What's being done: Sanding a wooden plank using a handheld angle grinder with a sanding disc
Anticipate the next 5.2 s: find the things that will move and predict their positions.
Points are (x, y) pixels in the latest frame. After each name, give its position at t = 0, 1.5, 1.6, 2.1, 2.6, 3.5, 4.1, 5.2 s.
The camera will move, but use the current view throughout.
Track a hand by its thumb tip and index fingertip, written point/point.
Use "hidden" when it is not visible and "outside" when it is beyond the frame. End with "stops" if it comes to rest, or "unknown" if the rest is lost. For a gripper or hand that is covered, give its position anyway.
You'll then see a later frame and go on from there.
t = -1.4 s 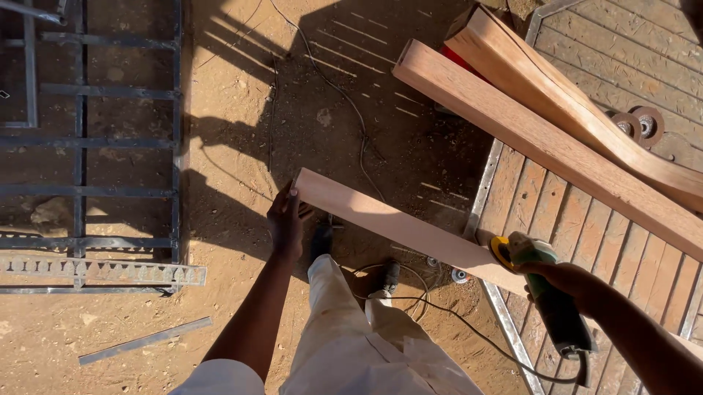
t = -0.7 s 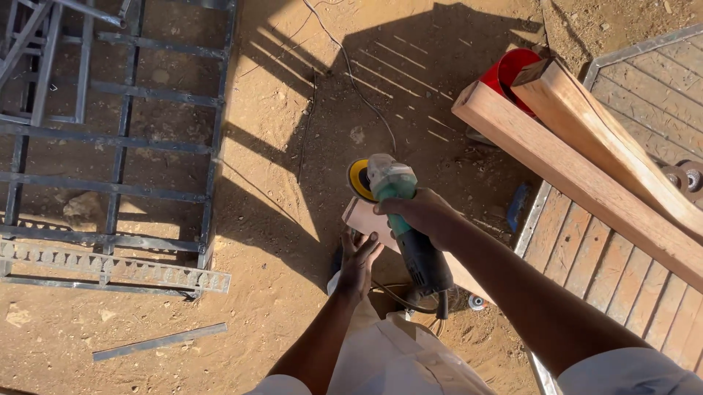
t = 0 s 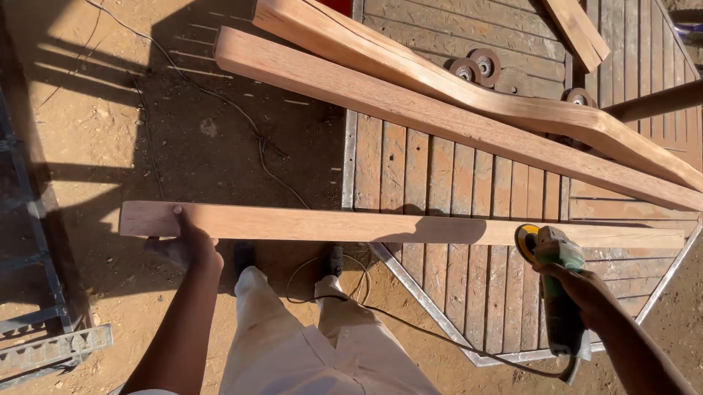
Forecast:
green angle grinder with yellow disc: (560, 281) (175, 217) (236, 223) (510, 281) (557, 236) (192, 182) (331, 210) (512, 394)
long straight pale wooden plank: (401, 228) (332, 228) (415, 230) (423, 211) (407, 207) (407, 207) (407, 207) (384, 226)
left hand: (175, 208)/(159, 232) (169, 225)/(154, 234) (182, 208)/(169, 220) (197, 181)/(172, 215) (216, 209)/(195, 211) (156, 276)/(158, 265) (254, 216)/(253, 226) (372, 244)/(391, 212)
right hand: (536, 272)/(543, 277) (124, 224)/(162, 215) (194, 229)/(226, 220) (487, 273)/(493, 270) (535, 221)/(542, 228) (144, 188)/(177, 184) (297, 206)/(320, 204) (492, 375)/(499, 384)

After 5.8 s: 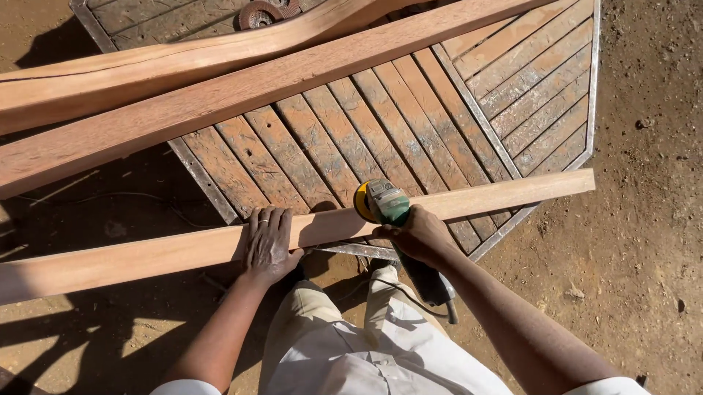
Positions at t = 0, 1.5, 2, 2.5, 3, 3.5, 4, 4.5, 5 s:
green angle grinder with yellow disc: (406, 236) (652, 215) (579, 203) (412, 182) (412, 181) (593, 164) (657, 179) (602, 162) (472, 183)
long straight pale wooden plank: (288, 233) (322, 228) (306, 199) (286, 201) (296, 199) (364, 187) (353, 171) (323, 187) (304, 218)
left hand: (297, 251)/(290, 213) (329, 251)/(315, 210) (337, 208)/(319, 181) (308, 216)/(290, 183) (322, 219)/(292, 175) (395, 203)/(369, 167) (380, 174)/(365, 157) (344, 209)/(344, 164) (319, 248)/(290, 204)
right hand: (372, 226)/(399, 225) (633, 209)/(640, 216) (556, 202)/(562, 199) (378, 189)/(399, 185) (381, 188)/(400, 181) (567, 161)/(579, 160) (629, 165)/(649, 179) (573, 154)/(593, 161) (437, 185)/(454, 182)

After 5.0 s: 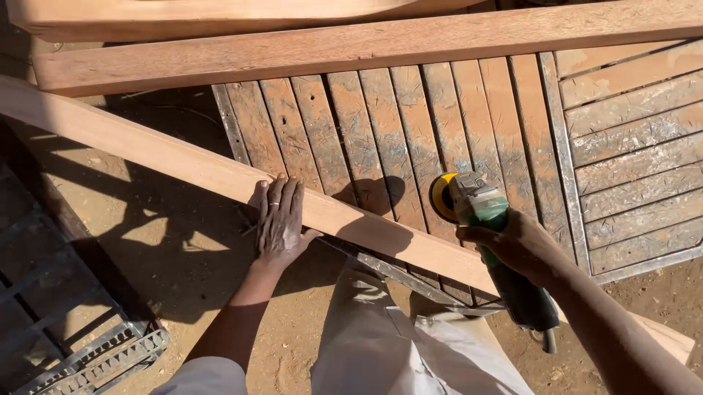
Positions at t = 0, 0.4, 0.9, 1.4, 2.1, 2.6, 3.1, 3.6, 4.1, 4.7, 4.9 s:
green angle grinder with yellow disc: (498, 244) (375, 223) (508, 287) outside outside (525, 257) (396, 214) (608, 291) outside outside (651, 291)
long straight pale wooden plank: (308, 206) (289, 198) (337, 219) (364, 229) (372, 210) (328, 196) (319, 192) (367, 209) (381, 210) (386, 199) (372, 195)
left hand: (318, 237)/(301, 186) (277, 220)/(269, 173) (354, 251)/(335, 201) (380, 258)/(406, 219) (423, 211)/(407, 199) (296, 182)/(286, 157) (290, 185)/(282, 159) (393, 236)/(379, 199) (407, 247)/(416, 199) (423, 223)/(416, 183) (362, 203)/(328, 177)
right hand: (453, 231)/(480, 232) (332, 224)/(372, 219) (471, 272)/(498, 281) outside outside (485, 244)/(510, 246) (358, 203)/(384, 203) (568, 271)/(586, 279) outside outside (617, 274)/(632, 287)

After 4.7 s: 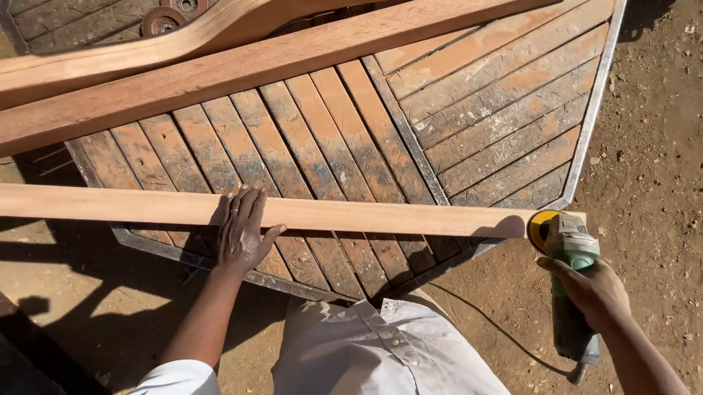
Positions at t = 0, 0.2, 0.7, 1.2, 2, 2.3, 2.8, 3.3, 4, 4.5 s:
green angle grinder with yellow disc: (573, 280) (480, 243) (247, 203) (362, 214) (614, 282) (491, 264) (612, 301) (550, 289) (576, 284) (585, 282)
long straight pale wooden plank: (236, 211) (237, 208) (247, 204) (231, 206) (271, 208) (269, 204) (273, 205) (277, 204) (279, 205) (263, 200)
left hand: (283, 227)/(265, 191) (212, 219)/(174, 202) (200, 235)/(184, 221) (197, 242)/(166, 212) (335, 263)/(329, 227) (339, 258)/(332, 221) (336, 262)/(331, 222) (339, 261)/(334, 219) (340, 259)/(332, 219) (465, 293)/(462, 253)
right hand: (543, 260)/(560, 273) (447, 234)/(471, 244) (206, 205)/(246, 199) (327, 209)/(356, 210) (590, 273)/(622, 276) (480, 286)/(503, 267) (596, 284)/(619, 300) (533, 286)/(543, 284) (570, 280)/(568, 279) (590, 264)/(582, 269)

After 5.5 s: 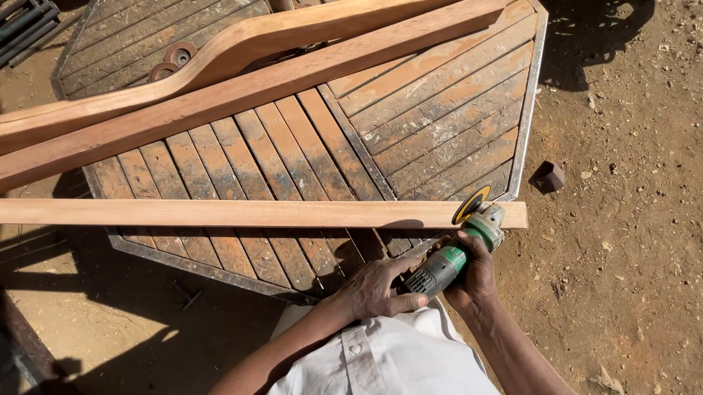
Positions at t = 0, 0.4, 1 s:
green angle grinder with yellow disc: (456, 250) (431, 242) (372, 220)
left hand: (426, 302)/(423, 262) (419, 304)/(421, 283) (388, 281)/(387, 260)
right hand: (456, 234)/(454, 236) (419, 243)/(413, 241) (354, 224)/(358, 219)

